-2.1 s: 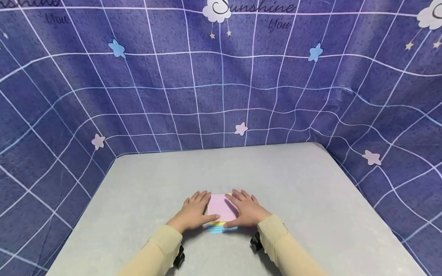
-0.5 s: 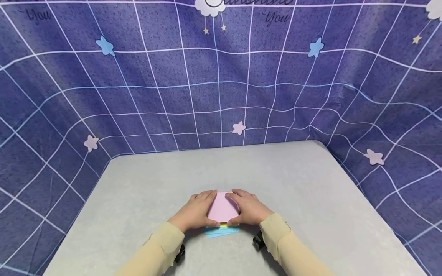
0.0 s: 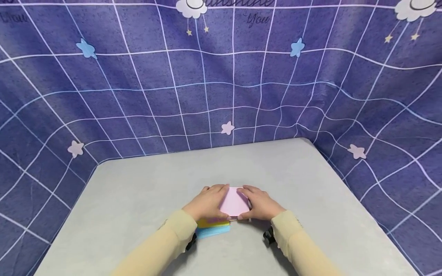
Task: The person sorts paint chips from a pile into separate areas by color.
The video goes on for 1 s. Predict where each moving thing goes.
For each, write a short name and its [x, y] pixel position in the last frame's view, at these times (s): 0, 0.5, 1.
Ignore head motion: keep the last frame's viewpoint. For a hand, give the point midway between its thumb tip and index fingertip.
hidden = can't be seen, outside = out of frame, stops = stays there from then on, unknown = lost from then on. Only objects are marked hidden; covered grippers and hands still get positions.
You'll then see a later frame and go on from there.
pink paint chip: [233, 202] [258, 204] [259, 207]
left hand: [225, 201] [249, 203] [247, 203]
right hand: [234, 204] [258, 206] [259, 207]

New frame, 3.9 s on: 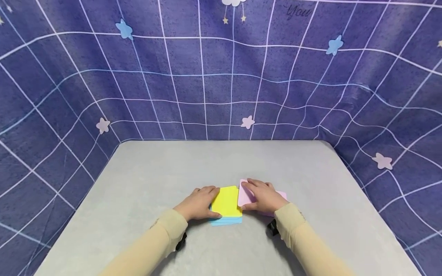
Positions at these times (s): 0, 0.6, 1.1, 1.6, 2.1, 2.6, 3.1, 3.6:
pink paint chip: [248, 195] [266, 201] [265, 201] [274, 201] stops
yellow paint chip: [226, 202] [226, 202] [234, 204] [227, 205] [218, 204] [198, 210] [176, 216] [167, 217]
left hand: [216, 202] [219, 202] [218, 201] [217, 201] [212, 201] [194, 206] [176, 211] [163, 216]
right hand: [236, 196] [258, 199] [254, 199] [224, 200] [217, 202] [200, 205] [181, 210] [179, 207]

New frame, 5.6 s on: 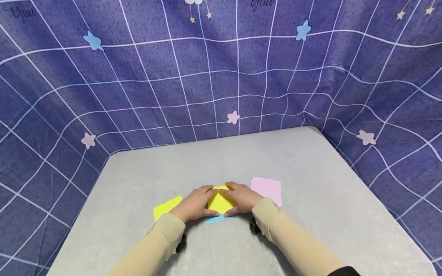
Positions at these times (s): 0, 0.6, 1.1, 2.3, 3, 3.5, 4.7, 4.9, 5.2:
yellow paint chip: [220, 201] [220, 204] [219, 198] [175, 213] [147, 223] [156, 217] stops
blue paint chip: hidden hidden hidden [200, 205] [200, 205] [200, 205] [214, 207] stops
left hand: [214, 202] [214, 204] [214, 200] [178, 212] [158, 220] [182, 208] [211, 205] [211, 205] unknown
right hand: [217, 202] [216, 203] [216, 200] [182, 210] [168, 214] [200, 203] [216, 206] stops

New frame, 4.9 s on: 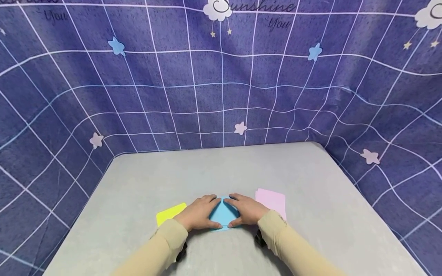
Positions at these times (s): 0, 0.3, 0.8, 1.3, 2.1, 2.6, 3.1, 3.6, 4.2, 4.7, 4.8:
blue paint chip: [224, 213] [223, 212] [223, 214] [223, 219] [226, 235] [227, 247] [228, 249] [227, 245] stops
right hand: [221, 212] [221, 212] [220, 214] [220, 218] [222, 233] [224, 245] [223, 248] [225, 240] [228, 233] stops

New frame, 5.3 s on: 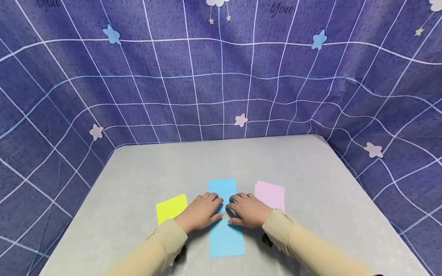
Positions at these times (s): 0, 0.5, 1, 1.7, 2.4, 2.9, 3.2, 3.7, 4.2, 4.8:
blue paint chip: [223, 192] [223, 192] [222, 193] [223, 194] [224, 196] [224, 196] [226, 197] [225, 201] [224, 205] [226, 211]
left hand: [218, 208] [218, 204] [217, 201] [217, 199] [219, 199] [220, 198] [222, 198] [221, 201] [220, 205] [220, 210]
right hand: [224, 214] [222, 205] [222, 203] [221, 201] stops

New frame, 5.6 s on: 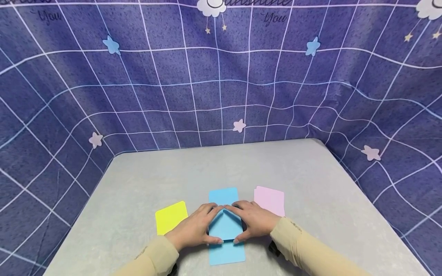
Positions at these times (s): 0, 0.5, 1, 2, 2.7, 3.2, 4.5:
blue paint chip: [225, 225] [226, 235] stops
left hand: [220, 223] [219, 229] [215, 207] stops
right hand: [224, 224] [225, 233] [228, 208] [224, 208] [224, 206] stops

